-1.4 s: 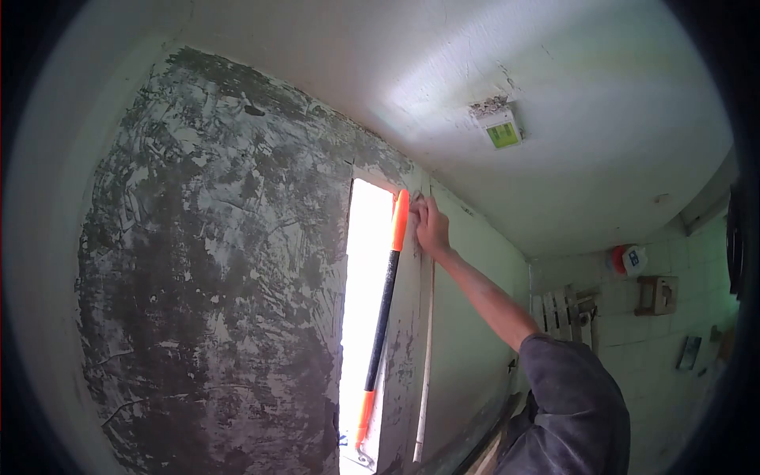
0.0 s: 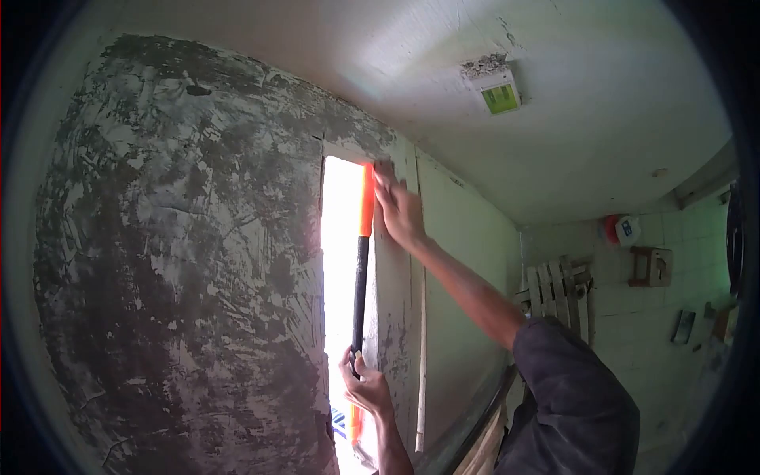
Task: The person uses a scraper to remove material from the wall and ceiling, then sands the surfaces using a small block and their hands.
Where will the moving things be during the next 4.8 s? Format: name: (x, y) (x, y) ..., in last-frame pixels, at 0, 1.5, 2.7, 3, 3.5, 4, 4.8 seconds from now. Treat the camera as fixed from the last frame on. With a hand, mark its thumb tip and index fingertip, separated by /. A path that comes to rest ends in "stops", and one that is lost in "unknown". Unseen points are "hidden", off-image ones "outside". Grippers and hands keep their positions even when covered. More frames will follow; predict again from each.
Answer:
small grey sanding block: (384, 171) (377, 140) (351, 122) (398, 155) (302, 138) (369, 157) (443, 132)
right hand: (383, 198)/(376, 187) (385, 148)/(384, 155) (347, 126)/(347, 129) (386, 142)/(383, 144) (323, 147)/(317, 144) (350, 168)/(345, 145) (465, 135)/(450, 121)

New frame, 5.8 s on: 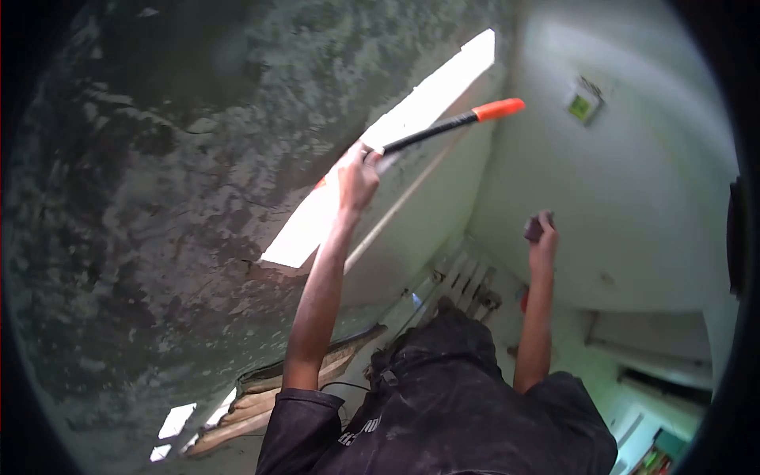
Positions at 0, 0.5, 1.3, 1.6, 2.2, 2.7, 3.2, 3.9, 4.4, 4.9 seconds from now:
black long-handled scraper with orange grip: (418, 137) (429, 158) (432, 214) (430, 214) (440, 208) (437, 208) (441, 202) stops
small grey sanding block: (537, 227) (512, 323) (517, 102) (505, 30) (509, 60) (499, 25) (509, 47) (503, 49) (509, 63) (505, 37)
left hand: (380, 154)/(373, 153) (375, 154)/(367, 160) (390, 157)/(362, 140) (396, 154)/(370, 137) (409, 142)/(374, 130) (406, 145)/(371, 130) (408, 141)/(377, 130) stops
right hand: (543, 214)/(541, 215) (523, 311)/(521, 310) (522, 96)/(519, 104) (510, 38)/(509, 35) (501, 57)/(500, 50) (496, 39)/(500, 29) (505, 45)/(509, 39) (499, 50)/(502, 45) (505, 59)/(507, 53) (506, 45)/(506, 41)

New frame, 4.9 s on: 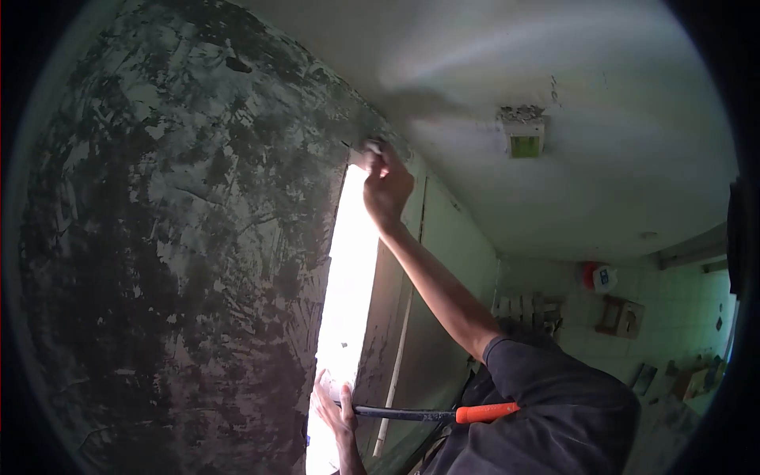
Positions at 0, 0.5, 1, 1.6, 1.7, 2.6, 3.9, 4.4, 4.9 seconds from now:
small grey sanding block: (374, 148) (366, 157) (408, 166) (358, 154) (406, 163) (346, 105) (280, 69) (332, 91) (355, 122)
left hand: (348, 387)/(325, 374) (360, 322)/(328, 304) (384, 304)/(354, 284) (384, 306)/(357, 291) (383, 306)/(350, 286) (381, 308)/(356, 291) (378, 308)/(363, 303) stops
right hand: (383, 160)/(381, 152) (378, 161)/(374, 151) (405, 163)/(400, 156) (378, 163)/(368, 149) (399, 166)/(394, 154) (352, 106)/(353, 104) (285, 71)/(286, 60) (327, 99)/(323, 84) (346, 124)/(344, 120)

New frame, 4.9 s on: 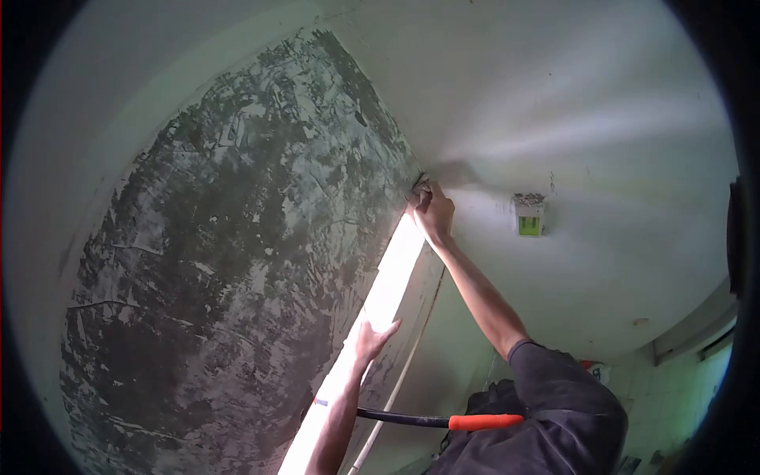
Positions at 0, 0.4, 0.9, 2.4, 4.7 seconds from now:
small grey sanding block: (419, 183) (409, 203) (398, 188) (353, 286) (357, 264)
left hand: (402, 321)/(387, 318) (401, 320)/(387, 321) (403, 320)/(389, 317) (395, 325)/(384, 318) (393, 320)/(378, 305)
right hand: (413, 183)/(412, 180) (412, 211)/(408, 205) (402, 191)/(402, 184) (364, 297)/(353, 291) (366, 276)/(368, 282)

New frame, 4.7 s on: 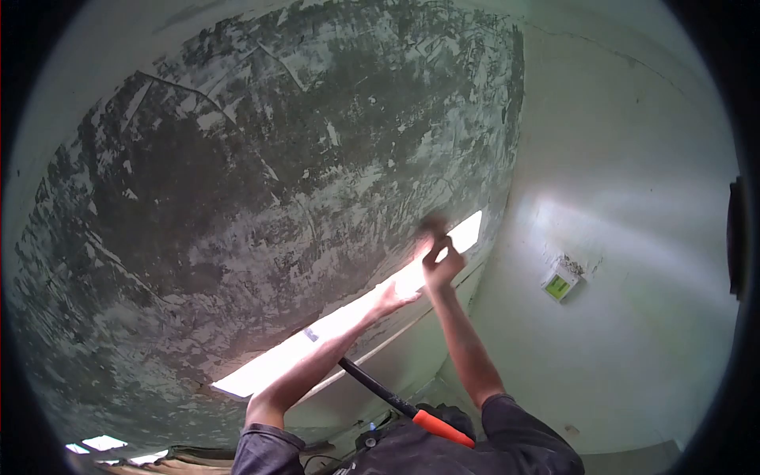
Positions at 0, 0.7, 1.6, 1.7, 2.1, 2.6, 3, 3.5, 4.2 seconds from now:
small grey sanding block: (433, 226) (453, 208) (442, 216) (443, 213) (400, 243) (468, 191) (436, 208) (467, 191) (498, 185)
right hand: (435, 240)/(432, 246) (436, 234)/(432, 232) (441, 233)/(437, 234) (439, 232)/(435, 231) (419, 251)/(415, 241) (452, 210)/(458, 195) (436, 230)/(438, 216) (469, 212)/(468, 207) (489, 202)/(491, 194)

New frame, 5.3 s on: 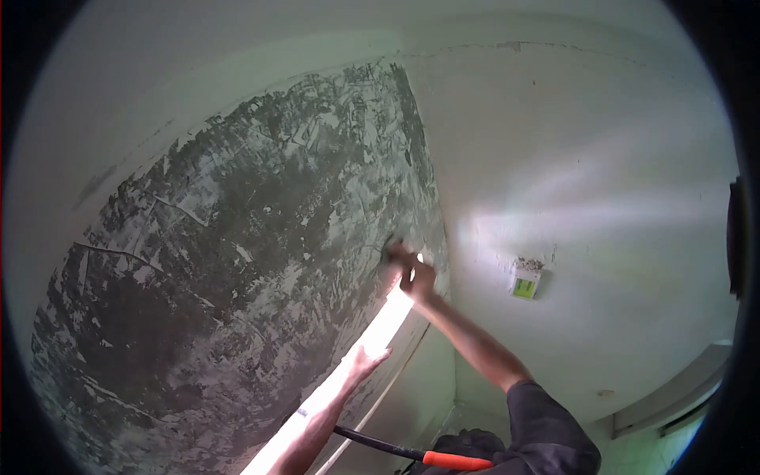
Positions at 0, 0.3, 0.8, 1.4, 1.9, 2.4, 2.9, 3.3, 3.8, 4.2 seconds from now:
small grey sanding block: (392, 249) (401, 236) (412, 220) (412, 218) (428, 201) (437, 202) (446, 226) hidden hidden hidden
right hand: (419, 235)/(417, 234) (421, 233)/(417, 230) (415, 234)/(418, 219) (422, 220)/(420, 217) (432, 208)/(431, 202) (433, 200)/(436, 194) (449, 233)/(447, 214) (441, 227)/(442, 192) (449, 269)/(450, 236) (427, 273)/(433, 236)

